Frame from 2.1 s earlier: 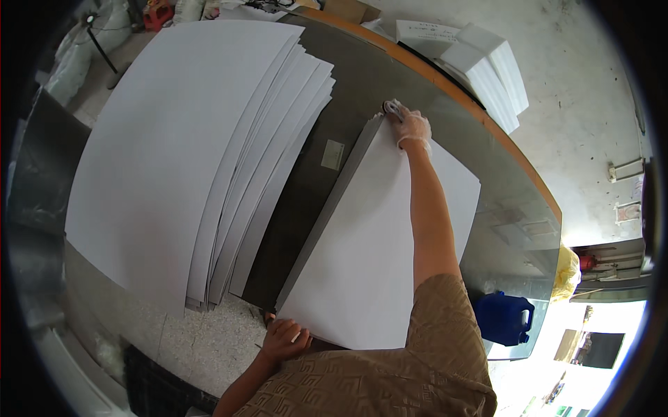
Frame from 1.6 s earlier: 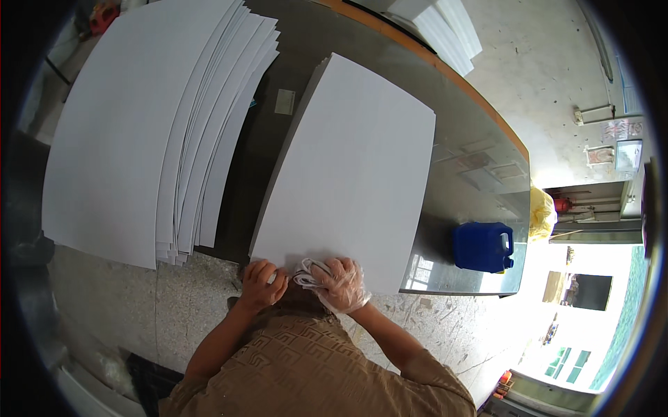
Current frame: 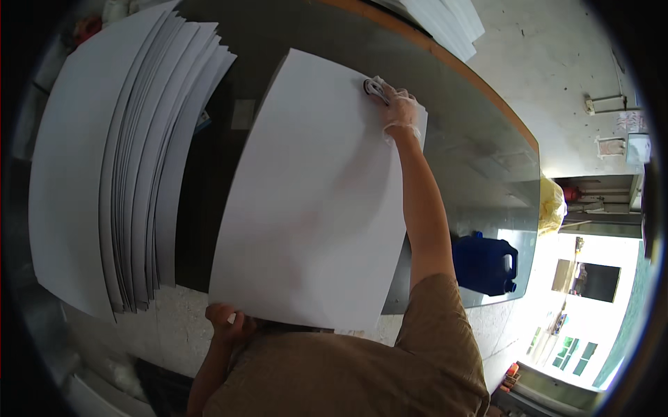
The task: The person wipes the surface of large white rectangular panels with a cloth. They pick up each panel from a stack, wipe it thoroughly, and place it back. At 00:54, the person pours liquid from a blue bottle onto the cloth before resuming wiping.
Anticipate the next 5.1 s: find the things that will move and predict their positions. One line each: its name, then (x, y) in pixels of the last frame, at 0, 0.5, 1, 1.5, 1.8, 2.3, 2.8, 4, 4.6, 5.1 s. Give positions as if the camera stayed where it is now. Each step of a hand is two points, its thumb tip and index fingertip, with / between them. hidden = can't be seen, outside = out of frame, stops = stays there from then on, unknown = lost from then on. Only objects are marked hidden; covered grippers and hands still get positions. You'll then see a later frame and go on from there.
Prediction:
crumpled white cloth: (376, 89) (353, 295) (409, 98) (394, 282) (387, 281) (388, 287) (333, 271) (237, 265) (302, 50) (271, 302)
large white panel: (313, 188) (313, 188) (313, 188) (313, 188) (320, 195) (326, 197) (76, 159) stops
left hand: (248, 314)/(242, 312) (248, 308)/(241, 305) (245, 320)/(238, 312) (234, 298)/(214, 278) (210, 277)/(208, 269) (263, 303)/(265, 287) (47, 268)/(46, 256) (260, 310)/(257, 297) (258, 311)/(253, 309) (255, 301)/(252, 299)
right hand: (375, 97)/(385, 83) (357, 302)/(359, 287) (404, 105)/(415, 96) (389, 287)/(401, 274) (383, 285)/(393, 275) (399, 286)/(400, 273) (334, 278)/(358, 265) (248, 278)/(240, 259) (305, 58)/(312, 43) (283, 317)/(274, 299)

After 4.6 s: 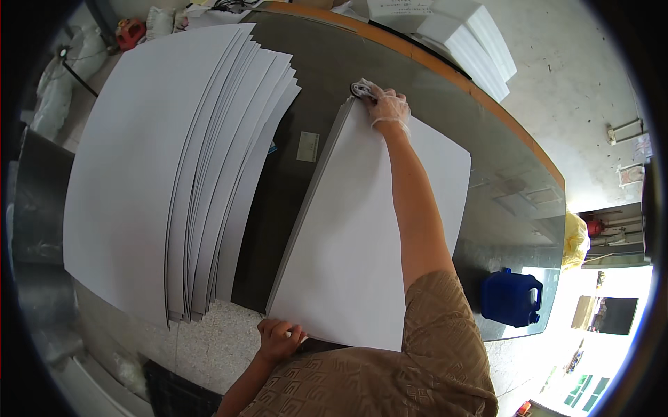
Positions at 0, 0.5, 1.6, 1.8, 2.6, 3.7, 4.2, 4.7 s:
crumpled white cloth: (363, 91) (321, 323) (365, 323) (411, 209) (394, 331) (430, 316) (433, 303) (439, 315)
large white panel: (365, 224) (365, 224) (365, 224) (365, 224) (365, 224) (365, 224) (394, 212) (144, 153)
left hand: (303, 331)/(301, 329) (302, 321)/(301, 319) (298, 322)/(297, 319) (298, 326)/(296, 324) (291, 324)/(291, 320) (287, 312)/(273, 294) (352, 315)/(356, 311) (101, 287)/(102, 272)
right hand: (367, 99)/(372, 86) (329, 338)/(326, 320) (365, 334)/(372, 317) (411, 222)/(420, 205) (391, 341)/(402, 329) (423, 319)/(433, 312) (429, 307)/(437, 301) (456, 320)/(458, 292)

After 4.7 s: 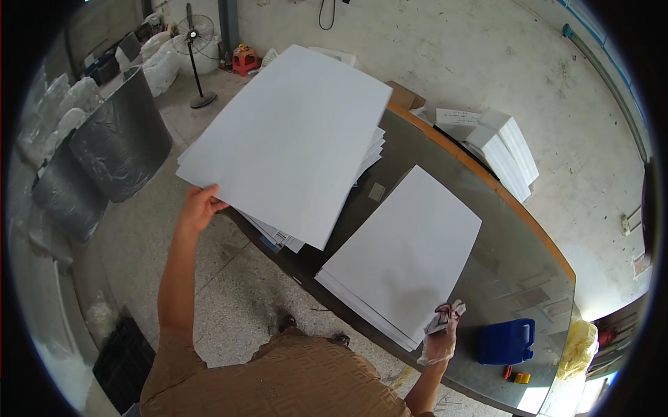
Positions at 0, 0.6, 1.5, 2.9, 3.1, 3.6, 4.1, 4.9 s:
crumpled white cloth: (444, 317) (363, 275) (343, 270) (355, 287) (409, 215) (410, 237) (417, 253) (395, 328)
large white panel: (287, 141) (271, 150) stops
left hand: (215, 185)/(220, 180) (190, 190)/(190, 195) (338, 308)/(341, 293) (333, 312)/(333, 299) (332, 314)/(331, 300) (330, 313)/(328, 298) (331, 312)/(329, 298) (328, 308)/(326, 292)
right hand: (457, 319)/(460, 302) (373, 296)/(377, 266) (341, 282)/(341, 263) (356, 298)/(359, 281) (410, 222)/(414, 211) (410, 246)/(416, 236) (416, 263)/(419, 248) (392, 344)/(400, 322)

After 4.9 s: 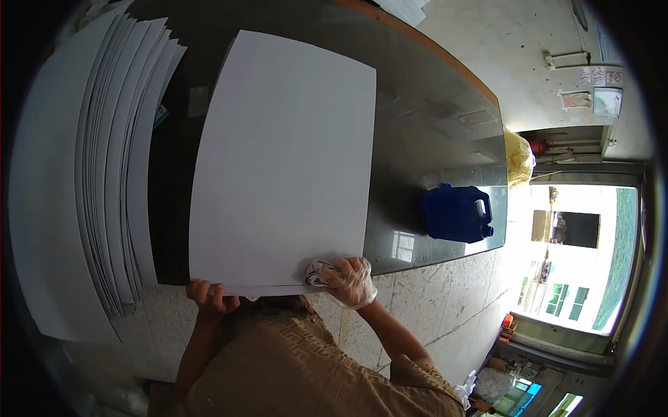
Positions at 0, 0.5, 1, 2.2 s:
crumpled white cloth: (318, 274) (351, 57) (328, 283) (367, 253)
left hand: (235, 296)/(219, 285) (236, 306)/(217, 300) (225, 294)/(211, 282) (251, 264)/(249, 250)
right hand: (326, 288)/(320, 270) (347, 58)/(355, 50) (328, 292)/(331, 281) (376, 247)/(365, 231)

